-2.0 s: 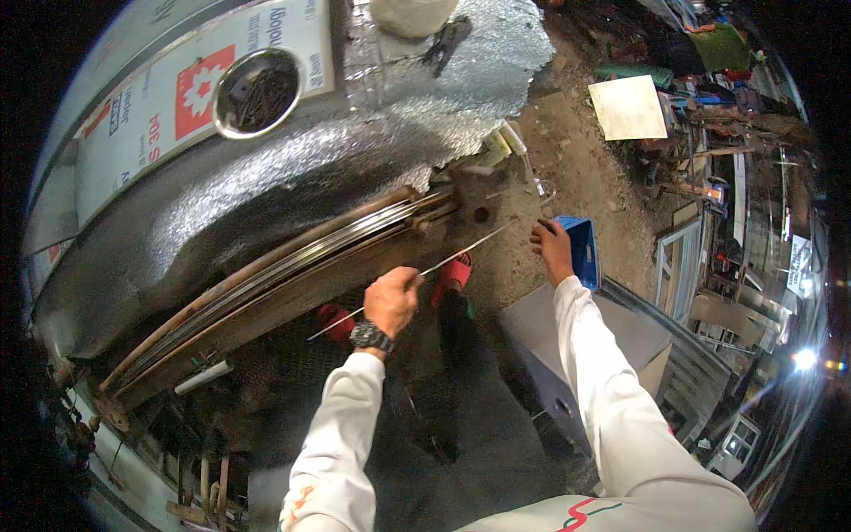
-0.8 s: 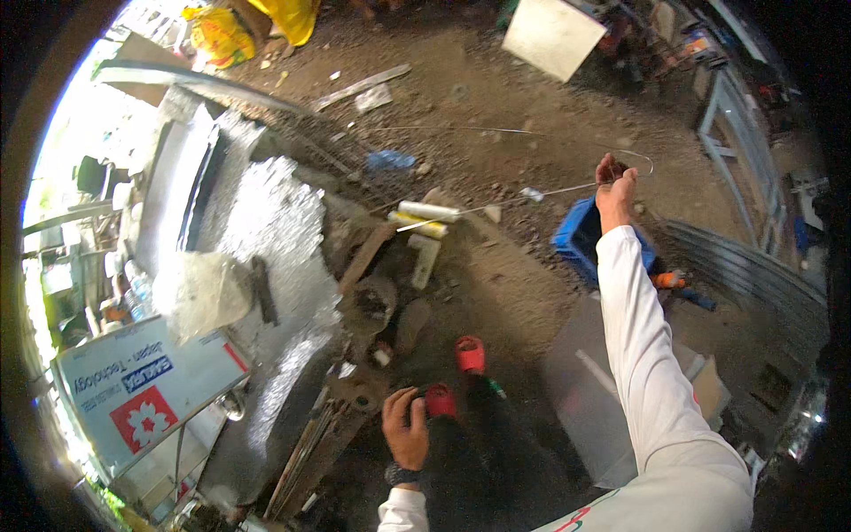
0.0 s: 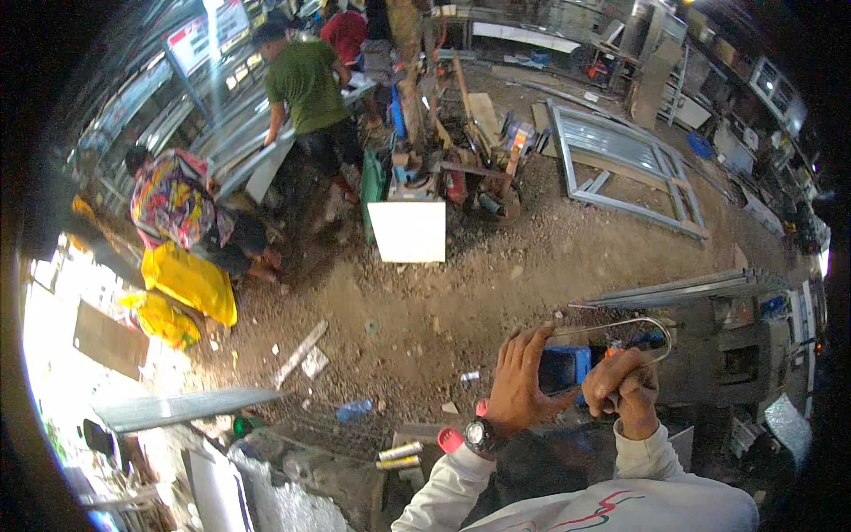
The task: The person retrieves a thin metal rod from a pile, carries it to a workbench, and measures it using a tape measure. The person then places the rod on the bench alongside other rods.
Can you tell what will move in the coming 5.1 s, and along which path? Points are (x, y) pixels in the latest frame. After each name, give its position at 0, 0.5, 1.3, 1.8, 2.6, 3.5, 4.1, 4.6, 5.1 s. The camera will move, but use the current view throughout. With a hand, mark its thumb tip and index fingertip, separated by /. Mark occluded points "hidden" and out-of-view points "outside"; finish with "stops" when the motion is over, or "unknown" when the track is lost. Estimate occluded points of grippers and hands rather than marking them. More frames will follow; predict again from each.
U-shaped thin metal rod: (585, 330) (587, 257) (675, 196) (728, 197) (763, 266) (790, 303) (808, 345) (804, 391) (794, 439)
left hand: (572, 389)/(542, 324) (568, 267)/(567, 243) (647, 199)/(650, 200) (712, 201)/(713, 202) (756, 263)/(756, 265) (783, 299)/(783, 301) (804, 343)/(802, 346) (800, 390)/(797, 391) (789, 436)/(788, 438)
right hand: (632, 385)/(590, 386) (650, 229)/(628, 225) (701, 205)/(691, 205) (753, 204)/(745, 201) (780, 282)/(775, 278) (803, 316)/(800, 312) (818, 354)/(816, 350) (812, 399)/(810, 396) unknown

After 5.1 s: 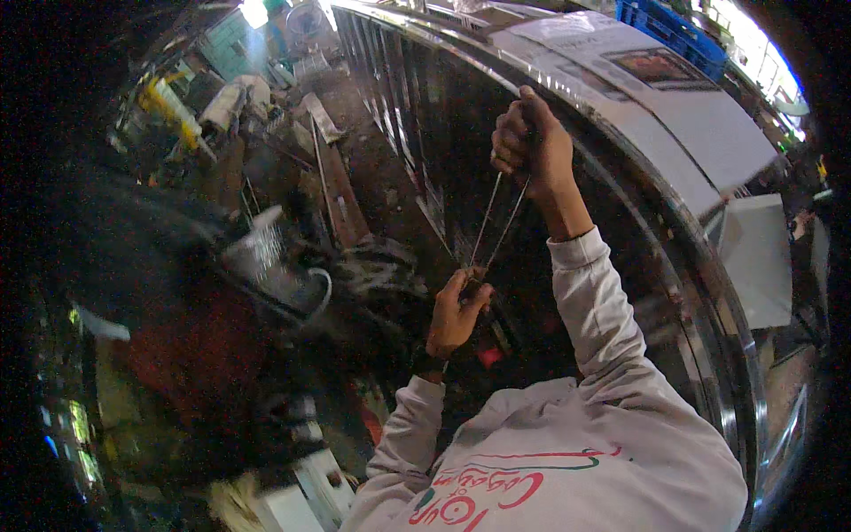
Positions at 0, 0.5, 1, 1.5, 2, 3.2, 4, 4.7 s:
U-shaped thin metal rod: (503, 237) (327, 91) (309, 80) (299, 75) (288, 100) (301, 53) (349, 22) outside
left hand: (483, 284)/(481, 276) (307, 65)/(313, 68) (292, 60)/(297, 61) (291, 69)/(296, 70) (259, 102)/(265, 101) (273, 59)/(279, 58) (330, 23)/(336, 24) outside
right hand: (526, 85)/(516, 124) (434, 95)/(438, 88) (438, 138)/(443, 138) (347, 87)/(353, 83) (326, 94)/(328, 94) (322, 46)/(324, 48) (360, 19)/(363, 19) outside

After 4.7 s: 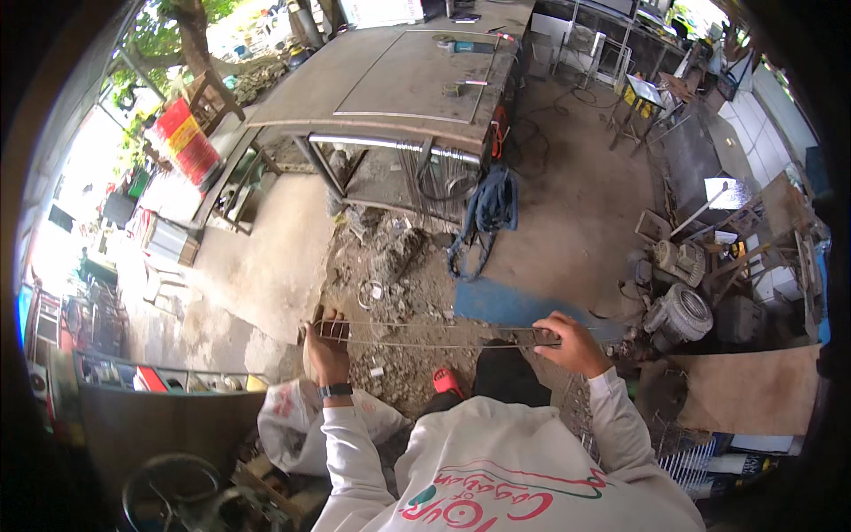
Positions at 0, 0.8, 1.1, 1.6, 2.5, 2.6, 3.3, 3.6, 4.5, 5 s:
U-shaped thin metal rod: (439, 344) (412, 122) (412, 115) (412, 122) (408, 121) stops
left hand: (305, 324)/(321, 308) (335, 125)/(329, 130) (390, 115)/(386, 101) (389, 125)/(389, 120) (404, 125)/(406, 119) (404, 126)/(405, 120) (399, 128)/(399, 121) (399, 126)/(399, 121) (395, 127)/(397, 120) (392, 128)/(393, 124)
right hand: (539, 349)/(538, 327) (468, 131)/(468, 116) (453, 129)/(455, 117) (440, 130)/(443, 117) (438, 131)/(440, 119) (437, 130)/(440, 118) (432, 131)/(434, 117) (431, 130)/(434, 118) stops

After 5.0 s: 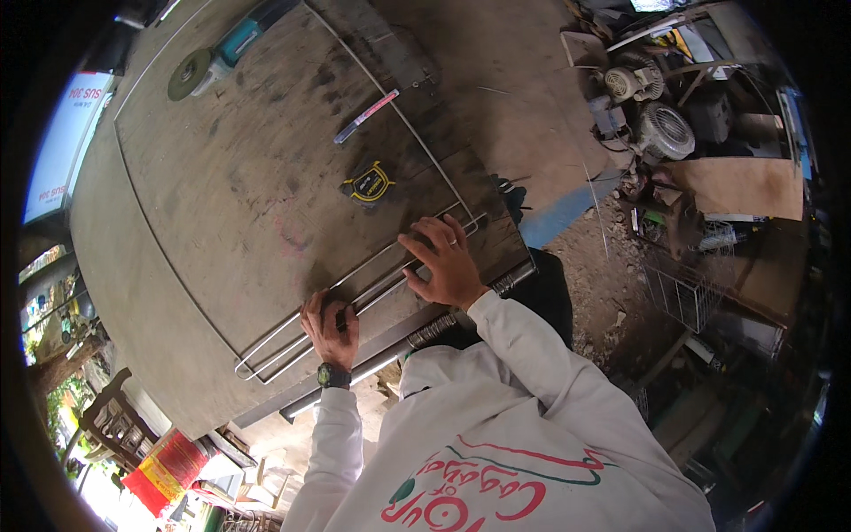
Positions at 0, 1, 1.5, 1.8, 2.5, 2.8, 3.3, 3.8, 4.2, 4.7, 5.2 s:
U-shaped thin metal rod: (364, 295) (340, 300) (343, 295) (350, 284) (355, 289) (355, 291) (351, 292) (345, 302) stops
left hand: (348, 310)/(342, 304) (359, 298)/(346, 288) (353, 302)/(339, 294) (350, 303)/(340, 294) (349, 302)/(341, 295) (350, 301)/(342, 294) (360, 300)/(347, 290) (364, 297)/(349, 286) (365, 297)/(350, 285) (364, 303)/(351, 292) (367, 305)/(353, 295)
right hand: (408, 272)/(402, 238) (416, 258)/(409, 227) (416, 229)/(408, 223) (417, 222)/(408, 220) (415, 226)/(409, 224) (417, 226)/(411, 221) (411, 187)/(401, 154) (384, 187)/(365, 150) (384, 187)/(368, 149) (385, 193)/(367, 154) (389, 197)/(372, 156)

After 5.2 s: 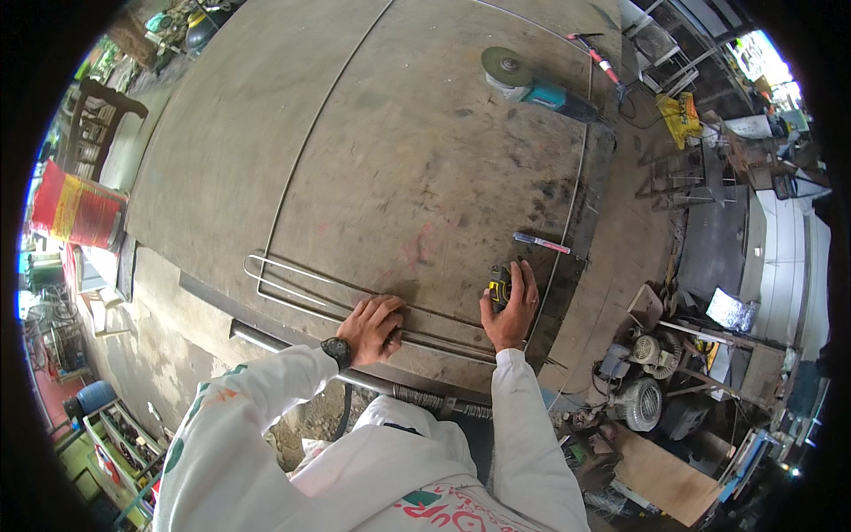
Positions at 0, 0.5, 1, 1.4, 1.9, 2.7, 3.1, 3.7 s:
U-shaped thin metal rod: (382, 318) (388, 315) (390, 314) (390, 311) (394, 313) (403, 320) stops
yellow and black tape measure: (499, 289) (499, 286) (503, 281) (503, 279) (523, 374) (486, 443) (480, 442) (476, 442)
left hand: (396, 335)/(397, 319) (395, 331)/(396, 318) (400, 330)/(401, 314) (404, 329)/(403, 310) (395, 324)/(397, 312) (390, 321)/(393, 311) stops
right hand: (489, 293)/(515, 263) (489, 289)/(514, 261) (492, 287)/(518, 258) (494, 284)/(518, 256) (503, 374)/(539, 357) (470, 439)/(495, 439) (464, 437)/(487, 437) (461, 438)/(484, 438)

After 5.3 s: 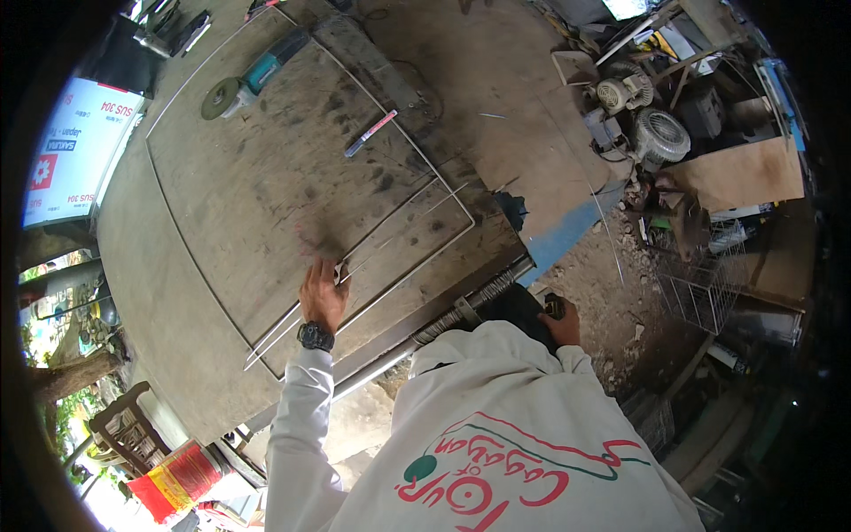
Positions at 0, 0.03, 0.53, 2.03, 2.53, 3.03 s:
U-shaped thin metal rod: (354, 266) (354, 267) (373, 266) (363, 289) (359, 293) (341, 302)
yellow and black tape measure: (555, 306) (554, 307) (553, 301) (557, 296) (547, 256) (464, 301)
left hand: (341, 268)/(335, 262) (343, 269)/(336, 263) (368, 267)/(353, 251) (379, 289)/(364, 261) (380, 288)/(358, 258) (440, 303)/(440, 289)
right hand: (539, 315)/(558, 295) (539, 316)/(559, 297) (538, 311)/(558, 293) (542, 307)/(559, 286) (554, 249)/(544, 235) (470, 323)/(451, 277)

